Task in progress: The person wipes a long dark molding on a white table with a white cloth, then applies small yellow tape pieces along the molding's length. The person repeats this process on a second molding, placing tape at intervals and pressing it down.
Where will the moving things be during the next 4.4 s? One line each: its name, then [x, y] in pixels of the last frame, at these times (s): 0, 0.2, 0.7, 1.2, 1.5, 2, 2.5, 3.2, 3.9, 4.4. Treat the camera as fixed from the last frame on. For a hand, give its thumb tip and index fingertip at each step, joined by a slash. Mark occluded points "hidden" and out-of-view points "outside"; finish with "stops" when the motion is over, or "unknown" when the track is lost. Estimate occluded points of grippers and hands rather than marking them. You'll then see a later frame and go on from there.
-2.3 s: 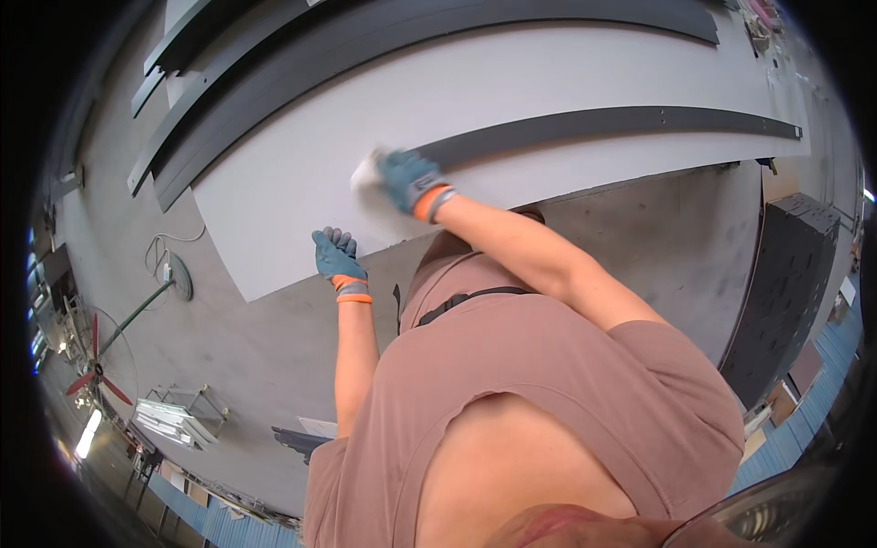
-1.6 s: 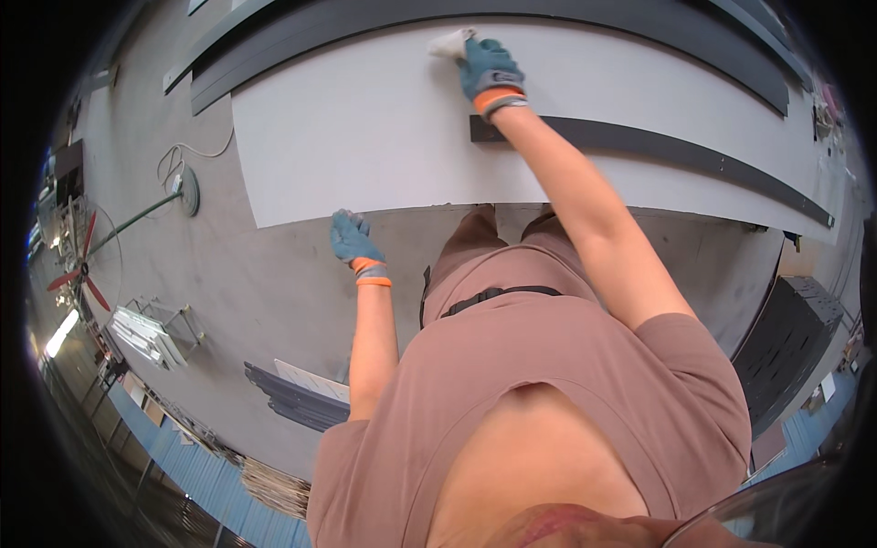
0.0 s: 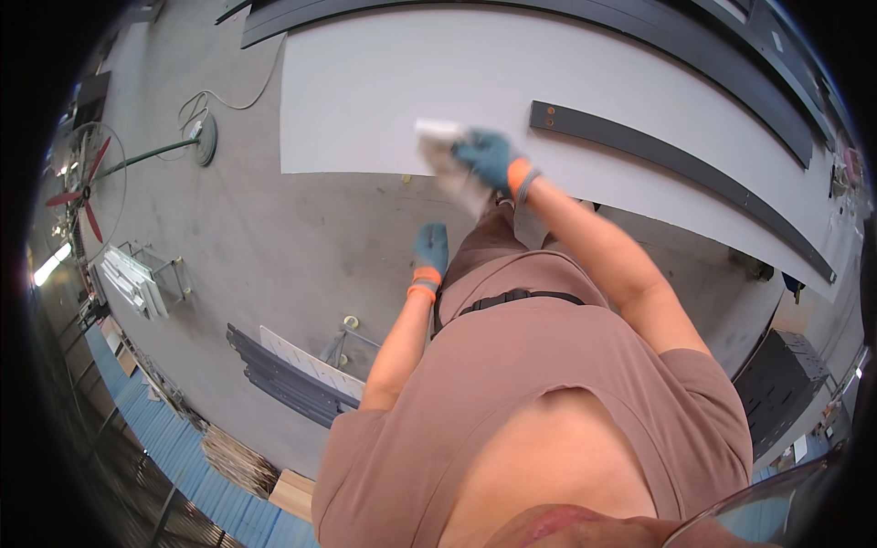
white cloth: [441, 148] [567, 11] [414, 172] [704, 189] [624, 184] [438, 193] [648, 191] [730, 232] [617, 156] [603, 150]
long dark molding: [692, 167] [692, 167] [692, 167] [726, 191] [728, 164] [731, 182] [727, 218] [694, 213] [712, 203] [714, 209]
left hand: [434, 227]/[425, 219] [415, 252]/[417, 250] [390, 168]/[377, 153] [560, 134]/[556, 103] [576, 107]/[567, 78] [567, 130]/[571, 93] [533, 169]/[550, 129] [546, 160]/[541, 183] [484, 101]/[524, 150] [483, 96]/[527, 152]
right hand: [456, 148]/[451, 148] [565, 21]/[574, 19] [433, 181]/[429, 176] [706, 193]/[708, 191] [668, 143]/[665, 147] [455, 199]/[432, 203] [648, 211]/[653, 201] [729, 242]/[735, 238] [614, 174]/[616, 155] [604, 166]/[607, 157]

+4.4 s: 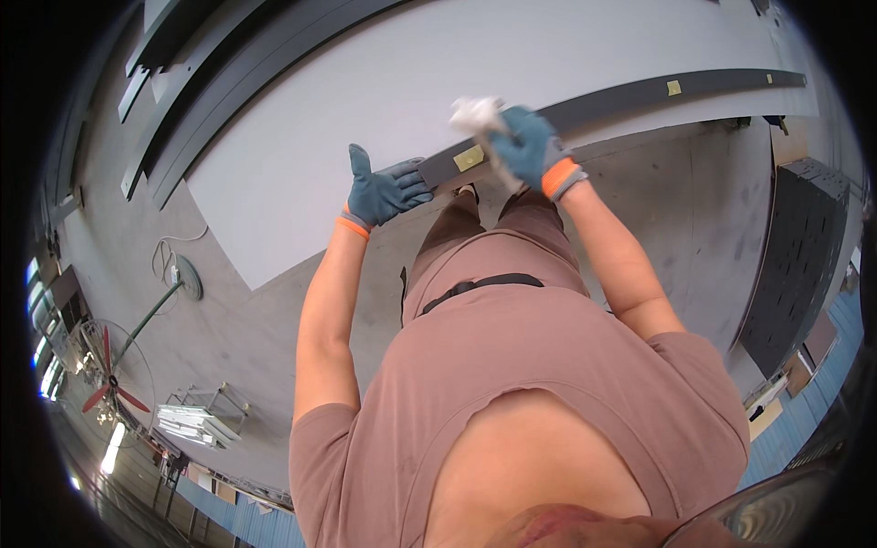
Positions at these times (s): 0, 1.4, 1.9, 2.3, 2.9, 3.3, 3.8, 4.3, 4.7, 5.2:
white cloth: [480, 121] [442, 156] [711, 75] [605, 65] [647, 65] [744, 76] [693, 56] [774, 69] [766, 61] [782, 73]
long dark molding: [637, 95] [653, 94] [664, 94] [717, 85] [709, 82] [709, 83] [760, 77] [751, 80] [769, 79] [759, 79]
left hand: [349, 146]/[425, 162] [416, 168]/[418, 159] [412, 170]/[398, 164] [569, 116]/[558, 87] [537, 138]/[533, 103] [523, 145]/[516, 104] [676, 96]/[671, 67] [669, 101]/[663, 70] [703, 98]/[695, 68] [696, 99]/[685, 68]
right hand: [489, 136]/[489, 123] [460, 172]/[451, 163] [708, 87]/[709, 75] [617, 85]/[614, 62] [656, 81]/[655, 70] [747, 85]/[744, 84] [699, 72]/[697, 55] [776, 86]/[775, 87] [769, 65]/[765, 59] [786, 85]/[785, 83]

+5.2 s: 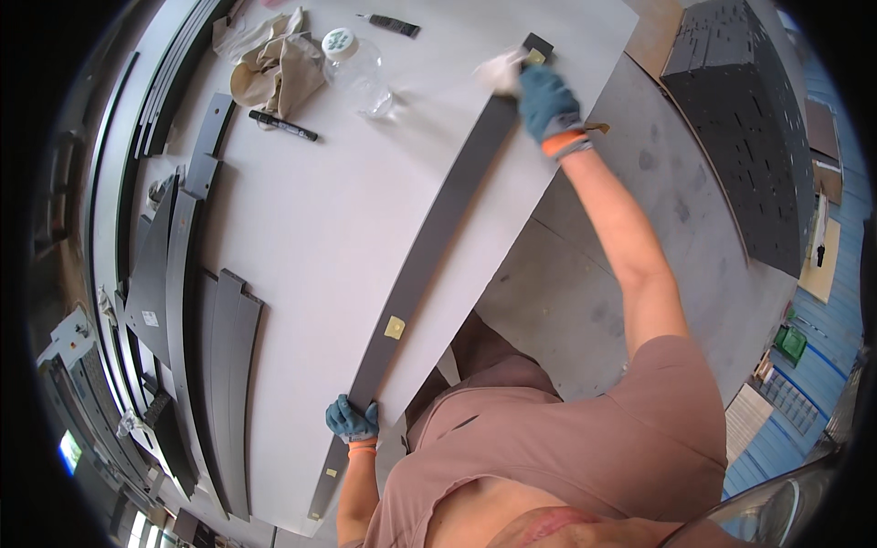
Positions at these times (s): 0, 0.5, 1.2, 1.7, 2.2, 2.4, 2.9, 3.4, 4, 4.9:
white cloth: [502, 73] [585, 94] [317, 356] [410, 252] [567, 103] [612, 67] [672, 24] [640, 31] outside [660, 62]
long dark molding: [381, 349] [374, 358] [346, 398] [353, 383] [357, 346] [369, 317] [420, 219] [421, 181] [446, 197] [423, 225]
left hand: [375, 404]/[341, 395] [370, 400]/[341, 389] [351, 449]/[320, 436] [357, 437]/[327, 422] [356, 427]/[332, 410] [375, 412]/[344, 390] [440, 321]/[395, 297] [452, 278]/[406, 260] [458, 281]/[411, 257] [411, 298]/[381, 273]
right hand: [525, 89]/[524, 79] [587, 112]/[589, 104] [324, 357]/[320, 347] [383, 353]/[380, 347] [578, 109]/[564, 101] [399, 262]/[402, 252] [667, 31]/[669, 37] [642, 39]/[639, 39] outside [670, 63]/[663, 52]

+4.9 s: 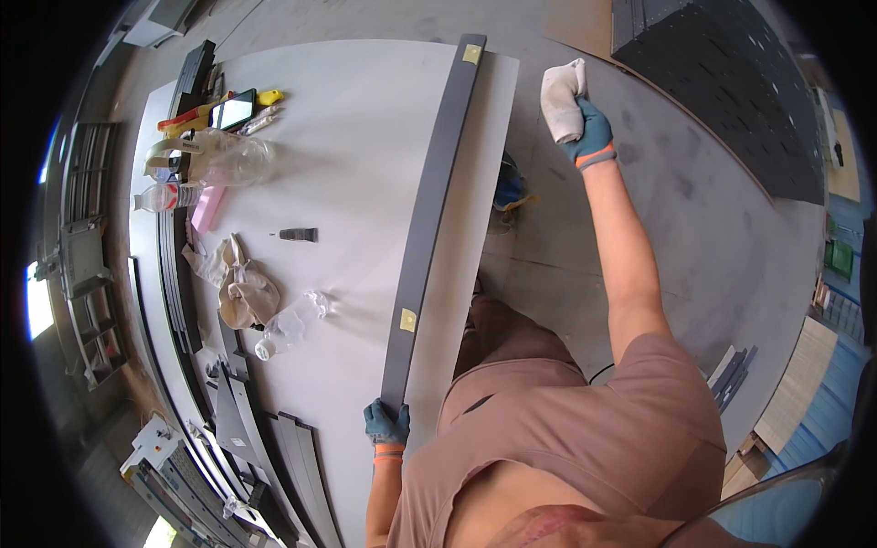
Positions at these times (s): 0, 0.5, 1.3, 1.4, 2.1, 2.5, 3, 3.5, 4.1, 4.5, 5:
white cloth: [562, 99] [607, 220] [621, 349] [608, 374] [414, 262] [328, 235] stops
left hand: [404, 407]/[378, 398] [419, 380]/[387, 362] [590, 426]/[571, 401] [596, 410]/[602, 377] [411, 373]/[383, 366] [411, 365]/[388, 359] stops
right hand: [573, 94]/[562, 83] [624, 209]/[616, 187] [640, 345]/[638, 318] [634, 347]/[627, 322] [400, 261]/[403, 241] [409, 299]/[409, 287] [419, 294]/[421, 282] [430, 292]/[431, 285] [432, 301]/[431, 293] stops

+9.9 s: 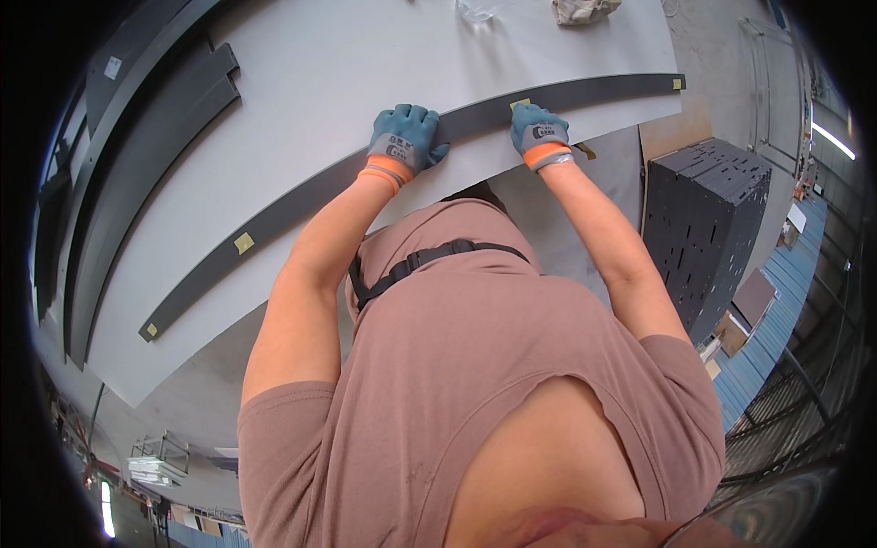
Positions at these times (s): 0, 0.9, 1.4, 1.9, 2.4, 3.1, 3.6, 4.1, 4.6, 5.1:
small yellow tape piece: [519, 104] [519, 104] [519, 104] hidden hidden [515, 106] [521, 104] [529, 103] [542, 100] [608, 133]
right hand: [522, 120]/[522, 119] [521, 113]/[519, 108] [515, 116]/[521, 110] [515, 113]/[521, 111] [514, 110]/[522, 109] [517, 107]/[523, 107] [525, 104]/[531, 106] [535, 101]/[536, 105] [554, 97]/[550, 103] [602, 132]/[599, 135]

